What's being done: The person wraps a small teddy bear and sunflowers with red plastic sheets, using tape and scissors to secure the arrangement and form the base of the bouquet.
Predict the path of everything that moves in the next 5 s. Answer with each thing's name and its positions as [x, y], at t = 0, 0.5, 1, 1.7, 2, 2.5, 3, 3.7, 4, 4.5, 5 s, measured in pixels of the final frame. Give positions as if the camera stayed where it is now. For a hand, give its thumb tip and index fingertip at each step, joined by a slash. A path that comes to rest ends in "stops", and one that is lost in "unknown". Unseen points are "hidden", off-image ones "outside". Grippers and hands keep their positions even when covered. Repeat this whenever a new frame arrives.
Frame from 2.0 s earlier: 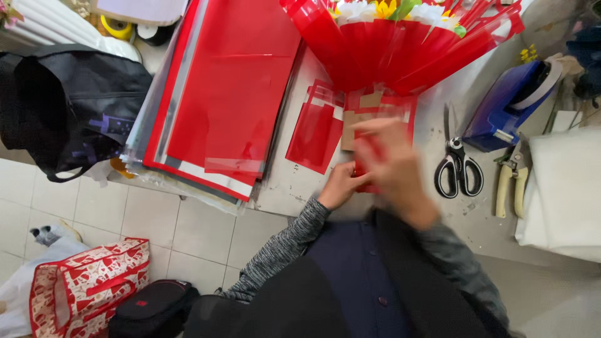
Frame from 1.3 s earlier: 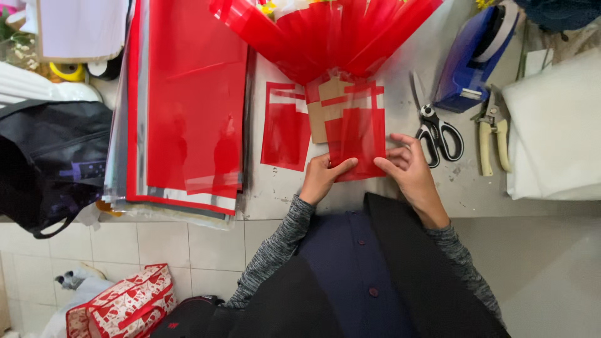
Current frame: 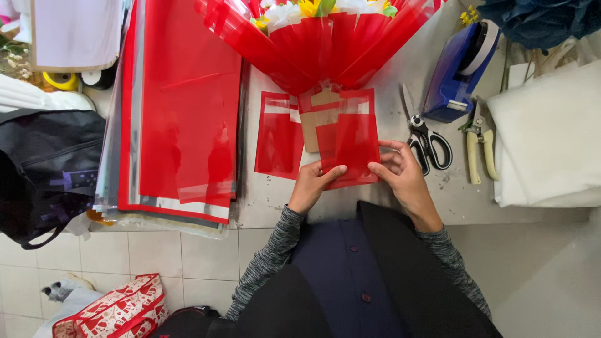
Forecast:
red translucent plastic sheet: [346, 141] [335, 135] [333, 135] [329, 123] [330, 120] [334, 109] [344, 118] [345, 121] [343, 113] [346, 111] [350, 114]
left hand: [348, 171]/[345, 172] [334, 168]/[330, 168] [330, 171]/[327, 171] [331, 156]/[328, 158] [334, 154]/[332, 153] [342, 152]/[338, 151] [355, 158]/[352, 153] [352, 159]/[348, 158] [354, 151]/[351, 150] [356, 151]/[352, 149] [361, 153]/[357, 151]
right hand: [367, 169]/[381, 143] [412, 140]/[424, 129] [460, 105]/[465, 103] [456, 119]/[453, 125] [455, 120]/[460, 121] [398, 164]/[402, 151] [383, 150]/[412, 121] [406, 147]/[420, 133] [372, 171]/[402, 132] [371, 161]/[398, 148] [366, 157]/[394, 147]

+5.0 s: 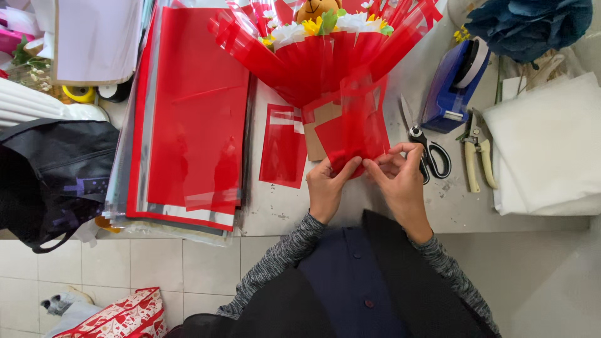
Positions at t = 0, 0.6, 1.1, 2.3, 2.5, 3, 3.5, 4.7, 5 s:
red translucent plastic sheet: [350, 125] [351, 125] [418, 145] [505, 130] stops
red translucent plastic sheet: [284, 146] [284, 146] [284, 146] [278, 156] [291, 134] [302, 118] [296, 144] [300, 104] [301, 104]
left hand: [360, 161]/[357, 160] [363, 160]/[361, 158] [394, 203]/[372, 169] [293, 188]/[262, 168] [289, 182]/[251, 156] [297, 152]/[290, 139] [282, 141]/[281, 137] [291, 119]/[288, 118] [294, 120]/[292, 119]
right hand: [366, 165]/[392, 155] [371, 171]/[408, 156] [405, 186]/[442, 143] [299, 172]/[299, 161] [299, 159]/[309, 144] [302, 142]/[311, 133] [311, 138]/[308, 125] [316, 105]/[317, 102] [319, 103]/[318, 99]

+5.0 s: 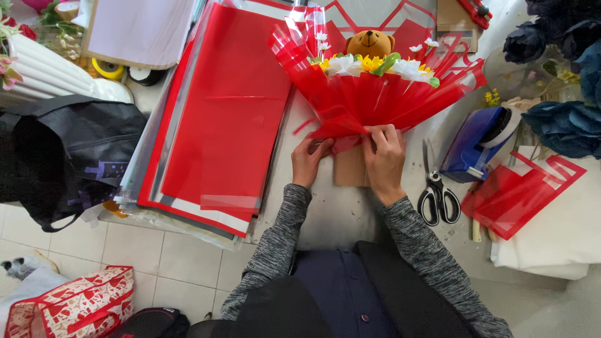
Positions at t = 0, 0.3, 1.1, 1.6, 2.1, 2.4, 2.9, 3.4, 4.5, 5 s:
red translucent plastic sheet: [336, 127] [337, 126] [338, 153] [338, 150] [339, 149] [337, 145] [338, 146] [340, 144] [339, 119] [337, 108]
left hand: [332, 145]/[328, 142] [334, 141]/[329, 137] [331, 145]/[328, 136] [319, 141]/[317, 132] [355, 156]/[312, 141] [380, 140]/[361, 130] [367, 136]/[342, 141] [368, 138]/[333, 141] [375, 132]/[314, 139] [376, 130]/[315, 141]
right hand: [364, 137]/[364, 134] [367, 136]/[366, 132] [374, 131]/[368, 132] [373, 129]/[381, 129] [374, 131]/[383, 130] [373, 140]/[381, 142] [380, 151]/[383, 150] [379, 153]/[386, 144] [309, 115]/[329, 89] [305, 89]/[318, 74]

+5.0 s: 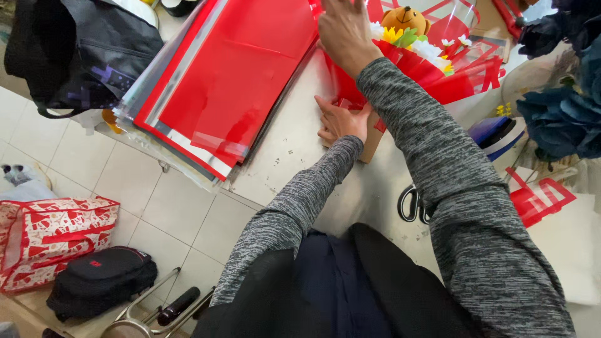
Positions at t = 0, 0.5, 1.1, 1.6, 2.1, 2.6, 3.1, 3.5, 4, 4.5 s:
red translucent plastic sheet: [342, 71] [362, 64] [362, 69] [365, 69] [277, 121] [269, 149] [285, 132] [317, 82] [330, 78] [328, 79]
red-wrapped teddy bear and sunflower bouquet: [402, 64] [402, 64] [402, 64] [392, 63] [318, 73] [335, 86] [350, 75] [346, 68] [361, 66] [361, 66]
left hand: [374, 104]/[314, 102] [373, 106]/[319, 95] [373, 106]/[323, 93] [372, 105]/[322, 93] [317, 128]/[266, 120] [326, 138]/[286, 125] [335, 128]/[309, 111] [332, 120]/[289, 107] [342, 117]/[298, 100] [341, 119]/[300, 101]
right hand: [316, 42]/[330, 28] [378, 16]/[385, 4] [365, 41]/[390, 25] [356, 136]/[371, 131] [315, 151]/[328, 114] [336, 150]/[332, 138] [334, 142]/[334, 127] [327, 152]/[348, 133] [345, 122]/[350, 114] [344, 116]/[345, 115]

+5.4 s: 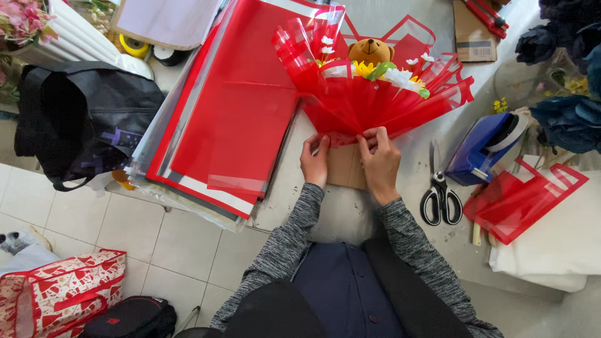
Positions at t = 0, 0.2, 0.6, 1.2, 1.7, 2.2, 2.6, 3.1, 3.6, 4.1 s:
red translucent plastic sheet: [333, 108] [332, 108] [332, 121] [324, 134] [331, 129] [330, 130] [329, 134] [329, 136] [331, 108] [337, 97]
left hand: [326, 140]/[318, 137] [326, 140]/[322, 137] [327, 134]/[325, 131] [336, 143]/[329, 137] [323, 139]/[319, 136] [363, 136]/[341, 132] [362, 135]/[343, 133] [365, 123]/[371, 122] [366, 135]/[325, 134] [362, 133]/[321, 139]
right hand: [362, 140]/[367, 141] [362, 140]/[367, 140] [362, 140]/[365, 140] [366, 142]/[365, 140] [370, 141]/[377, 138] [372, 138]/[380, 137] [373, 136]/[380, 135] [361, 143]/[375, 128] [326, 110]/[341, 104] [318, 61]/[336, 45]

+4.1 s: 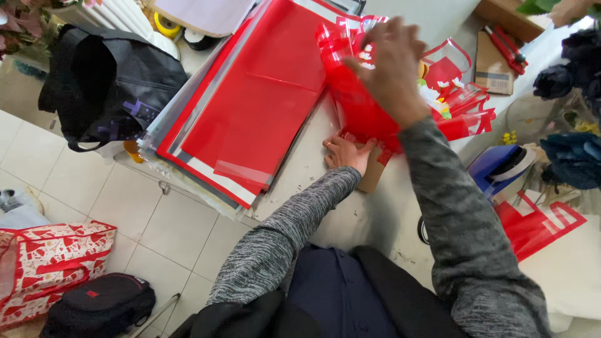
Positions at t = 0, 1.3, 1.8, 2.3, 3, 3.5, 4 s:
red translucent plastic sheet: [357, 103] [370, 106] [374, 106] stops
left hand: [375, 143]/[334, 143] [375, 146]/[344, 136] stops
right hand: [346, 65]/[366, 52] [385, 157]/[377, 143] [387, 163]/[385, 141] [387, 169]/[391, 147] [496, 201]/[495, 200] [483, 214]/[479, 218] [424, 193]/[425, 190]

